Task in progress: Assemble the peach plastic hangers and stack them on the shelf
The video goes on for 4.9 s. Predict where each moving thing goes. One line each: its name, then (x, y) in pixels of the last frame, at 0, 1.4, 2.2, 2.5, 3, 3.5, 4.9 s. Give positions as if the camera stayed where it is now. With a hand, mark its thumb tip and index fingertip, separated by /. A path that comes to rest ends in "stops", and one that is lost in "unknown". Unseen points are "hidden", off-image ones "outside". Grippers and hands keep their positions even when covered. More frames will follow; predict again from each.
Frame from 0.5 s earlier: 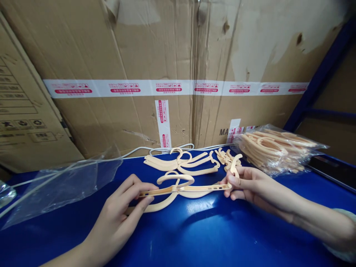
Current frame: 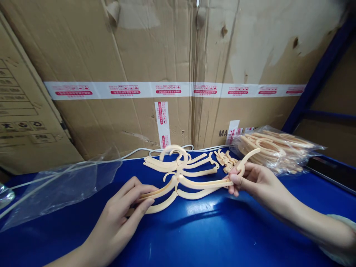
peach plastic hanger: (178, 177) (180, 197) stops
peach hanger end clip: (244, 162) (236, 186) (237, 192) (235, 190) (240, 190) stops
left hand: (149, 197)/(158, 192) (151, 213)/(150, 223) (154, 211)/(163, 209) (154, 210)/(164, 205) (154, 211)/(166, 204) (155, 210)/(167, 205) (145, 194)/(149, 192)
right hand: (228, 175)/(233, 179) (242, 177)/(238, 180) (227, 199)/(228, 199) (226, 195)/(225, 195) (242, 198)/(223, 180) (241, 201)/(236, 194) (237, 160)/(236, 162)

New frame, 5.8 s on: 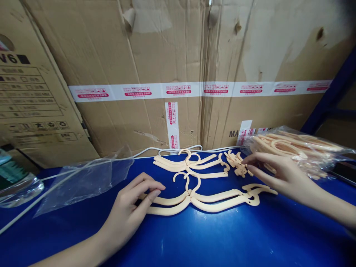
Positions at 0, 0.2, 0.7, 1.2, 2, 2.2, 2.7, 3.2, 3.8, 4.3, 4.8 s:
peach plastic hanger: (188, 168) (188, 168) (188, 168) (188, 168) (187, 162) (196, 147) (188, 177) (180, 165) (177, 165) (180, 166) (184, 173)
peach hanger end clip: hidden hidden hidden hidden hidden hidden hidden hidden (244, 153) (234, 150) (244, 161)
left hand: (156, 189)/(164, 191) (156, 187)/(163, 186) (153, 186)/(154, 199) (157, 189)/(156, 201) (151, 190)/(156, 193) (147, 191)/(154, 187) (156, 195)/(167, 184) (157, 189)/(168, 180) (157, 189)/(166, 179) (155, 189)/(165, 184) (155, 190)/(168, 184)
right hand: (246, 167)/(244, 167) (244, 170)/(239, 168) (246, 164)/(242, 163) (235, 169)/(231, 169) (221, 173)/(221, 175) (225, 166)/(230, 169) (223, 189)/(228, 195) (240, 172)/(234, 172) (247, 145)/(246, 148) (235, 162)/(234, 158) (234, 166)/(234, 169)

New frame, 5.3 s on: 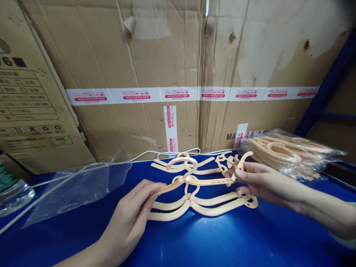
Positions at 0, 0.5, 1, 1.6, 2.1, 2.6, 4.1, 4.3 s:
peach plastic hanger: (186, 179) (187, 182) (184, 169) (178, 169) (187, 213) (191, 209) (191, 202) (191, 202)
peach hanger end clip: (240, 165) (240, 168) (245, 161) (256, 149) (258, 203) (256, 201) (252, 203) (252, 203)
left hand: (154, 195)/(168, 189) (154, 196)/(167, 190) (156, 198)/(166, 187) (151, 196)/(146, 206) (146, 221)/(151, 235) (141, 224)/(155, 230) (167, 219)/(175, 224) (168, 220)/(178, 225)
right hand: (233, 171)/(233, 173) (231, 178)/(237, 179) (231, 172)/(236, 173) (259, 143)/(256, 144) (266, 191)/(266, 195) (265, 190)/(263, 195) (243, 209)/(244, 212) (244, 209)/(248, 215)

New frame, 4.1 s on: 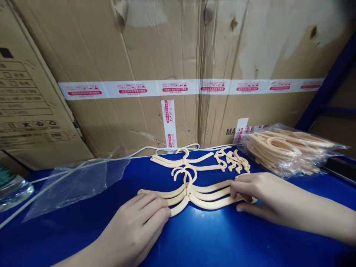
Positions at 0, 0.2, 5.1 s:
peach plastic hanger: (185, 162) (185, 162) (190, 145)
peach hanger end clip: (250, 197) (250, 198) (258, 196)
right hand: (241, 204)/(242, 206) (242, 203)/(246, 210) (222, 156)/(224, 156)

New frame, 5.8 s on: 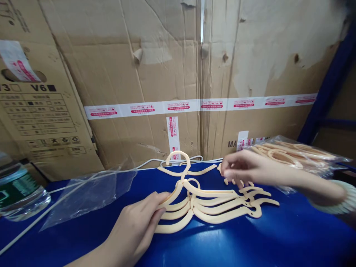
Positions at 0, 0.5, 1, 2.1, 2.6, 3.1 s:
peach plastic hanger: (182, 182) (183, 185) (182, 184) (182, 184) (185, 190) (186, 194)
peach hanger end clip: hidden (226, 166) (226, 168) (233, 167) (244, 176) (240, 180)
right hand: (224, 178)/(226, 178) (230, 181)/(223, 185) (235, 182)/(226, 185) (234, 182)/(236, 177) (234, 187)/(236, 190) (233, 191)/(236, 196)

